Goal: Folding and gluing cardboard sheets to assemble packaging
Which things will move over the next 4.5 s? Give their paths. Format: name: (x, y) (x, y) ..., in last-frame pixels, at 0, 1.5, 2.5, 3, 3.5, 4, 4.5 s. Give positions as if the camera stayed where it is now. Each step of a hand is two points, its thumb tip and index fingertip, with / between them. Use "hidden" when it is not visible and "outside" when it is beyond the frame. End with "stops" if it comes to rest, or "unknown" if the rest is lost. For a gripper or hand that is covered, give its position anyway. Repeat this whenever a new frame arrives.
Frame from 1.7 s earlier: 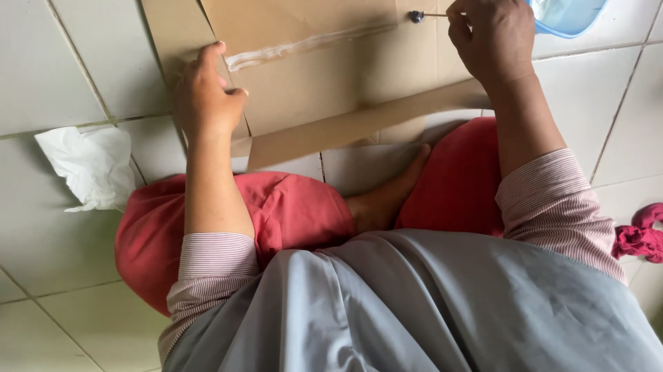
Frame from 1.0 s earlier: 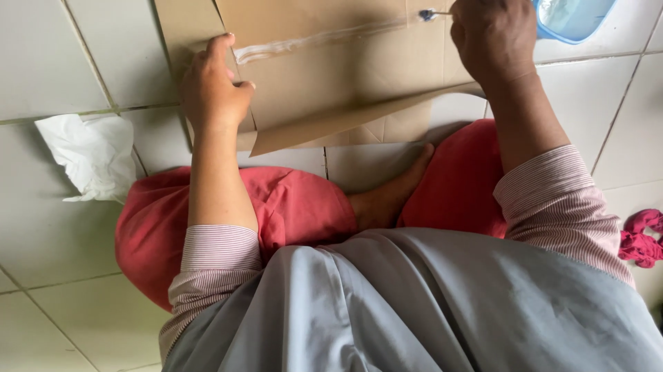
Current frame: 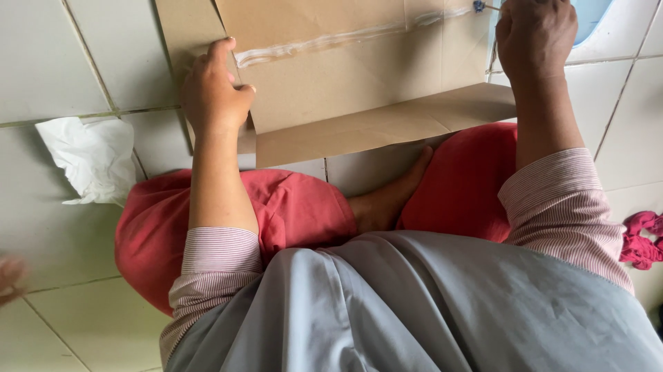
thin glue applicator stick: (489, 7) (462, 13) (477, 16) (461, 17) (415, 22) (374, 31) (313, 43)
right hand: (522, 21)/(522, 30) (493, 22)/(486, 21) (509, 23)/(499, 23) (489, 21)/(481, 23) (441, 18)/(441, 30) (396, 21)/(396, 32) (336, 36)/(338, 43)

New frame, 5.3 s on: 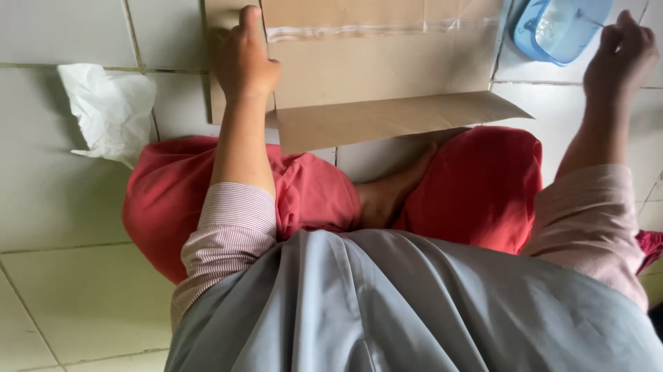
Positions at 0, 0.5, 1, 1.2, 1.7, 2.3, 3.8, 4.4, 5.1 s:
brown paper bag sheet with QR code: (383, 60) (376, 46) (375, 26) (374, 24) (390, 49) (387, 35) (380, 32) stops
left hand: (262, 62)/(254, 17) (268, 42)/(269, 12) (267, 22)/(260, 27) (276, 38)/(265, 29) (278, 139)/(315, 107) (288, 80)/(269, 100) (276, 47)/(279, 63) (272, 49)/(279, 67) (273, 51)/(276, 72)
right hand: (617, 27)/(617, 31) (359, 102)/(359, 104) (350, 33)/(345, 21) (347, 38)/(348, 28) (402, 143)/(376, 113) (388, 34)/(398, 42) (391, 36)/(395, 32) stops

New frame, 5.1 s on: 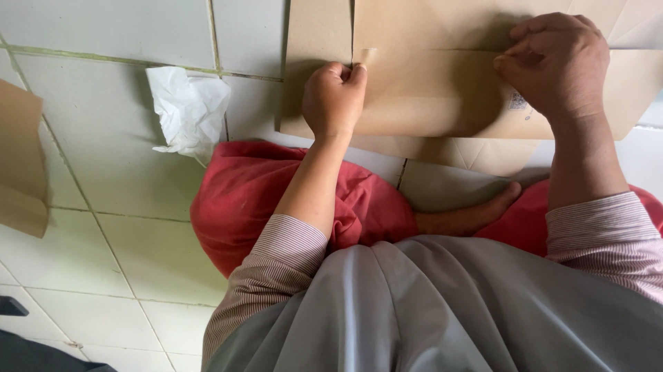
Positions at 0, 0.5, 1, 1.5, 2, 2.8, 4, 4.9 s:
left hand: (356, 69)/(354, 91) (359, 67)/(351, 87) (359, 69)/(354, 55) (358, 69)/(357, 40) (358, 70)/(353, 51) (387, 63)/(396, 60) (430, 91)/(446, 52) (428, 92)/(444, 53)
right hand: (502, 59)/(508, 53) (505, 59)/(508, 51) (505, 58)/(509, 51) (507, 55)/(510, 52) (506, 56)/(511, 52) (501, 57)/(505, 52) (515, 57)/(524, 48) (576, 64)/(604, 69)

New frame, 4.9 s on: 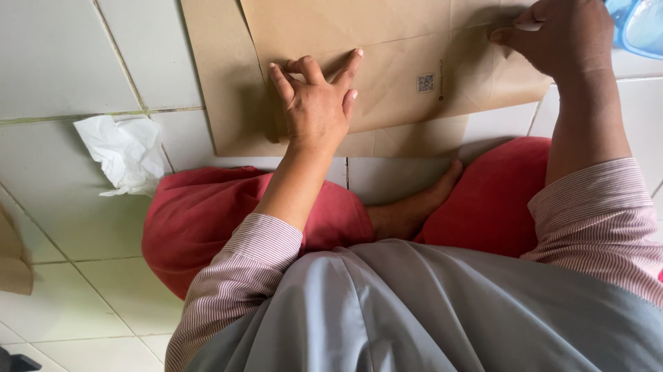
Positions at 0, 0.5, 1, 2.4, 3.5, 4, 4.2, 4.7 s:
right hand: (495, 34)/(523, 33) (495, 33)/(520, 31) (496, 36)/(530, 26) (531, 27)/(577, 35) (526, 27)/(581, 37) (491, 41)/(498, 20) (397, 86)/(405, 41) (396, 89)/(404, 47)

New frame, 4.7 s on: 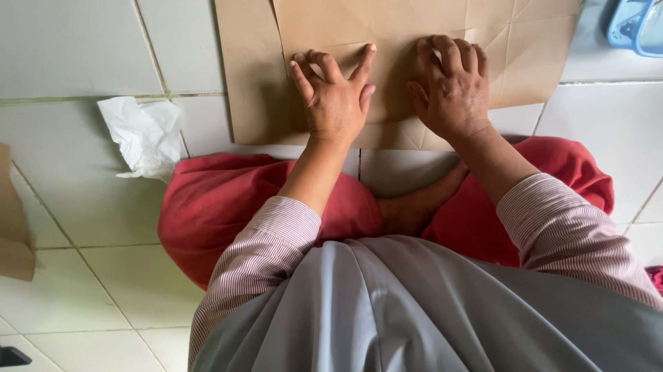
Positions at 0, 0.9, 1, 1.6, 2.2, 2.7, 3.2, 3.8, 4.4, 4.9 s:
left hand: (372, 85)/(369, 45) (341, 69)/(335, 43) (323, 59)/(324, 21) (326, 66)/(323, 13) (325, 71)/(325, 14) (327, 68)/(323, 15) (325, 59)/(325, 18) (326, 55)/(326, 18) (318, 58)/(325, 18) (396, 53)/(401, 20)
right hand: (410, 84)/(421, 43) (363, 98)/(355, 57) (348, 103)/(345, 64) (335, 110)/(334, 67) (331, 102)/(331, 58) (328, 98)/(331, 56) (366, 55)/(366, 32) (370, 42)/(375, 31) (377, 51)/(385, 28) (421, 97)/(428, 56)

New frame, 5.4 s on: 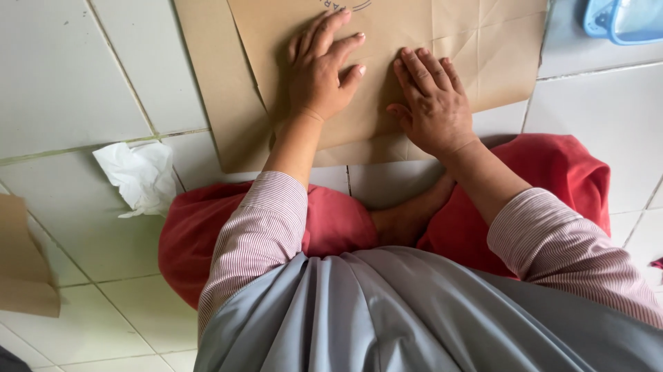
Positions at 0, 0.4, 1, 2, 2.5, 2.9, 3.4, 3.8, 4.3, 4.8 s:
brown paper bag sheet with QR code: (392, 62) (390, 64) (385, 68) (401, 80) (397, 71) (394, 63) (394, 64) (395, 69) stops
crumpled white tissue: (139, 177) (139, 177) (139, 177) (166, 155) (334, 97) (273, 68) (333, 68) (261, 67) (323, 68) (315, 65)
left hand: (361, 67)/(362, 41) (360, 63)/(359, 42) (359, 63)/(358, 42) (179, 131)/(180, 121) (267, 100)/(256, 69) (273, 104)/(264, 56) (286, 103)/(258, 55) (258, 113)/(259, 54) (286, 103)/(261, 58) (287, 104)/(267, 58)
right hand: (389, 106)/(397, 61) (408, 107)/(425, 48) (469, 66)/(493, 19) (348, 125)/(340, 111) (342, 84)/(333, 72) (283, 82)/(262, 68) (341, 67)/(339, 56) (272, 91)/(257, 82) (331, 88)/(308, 64) (290, 94)/(283, 75)

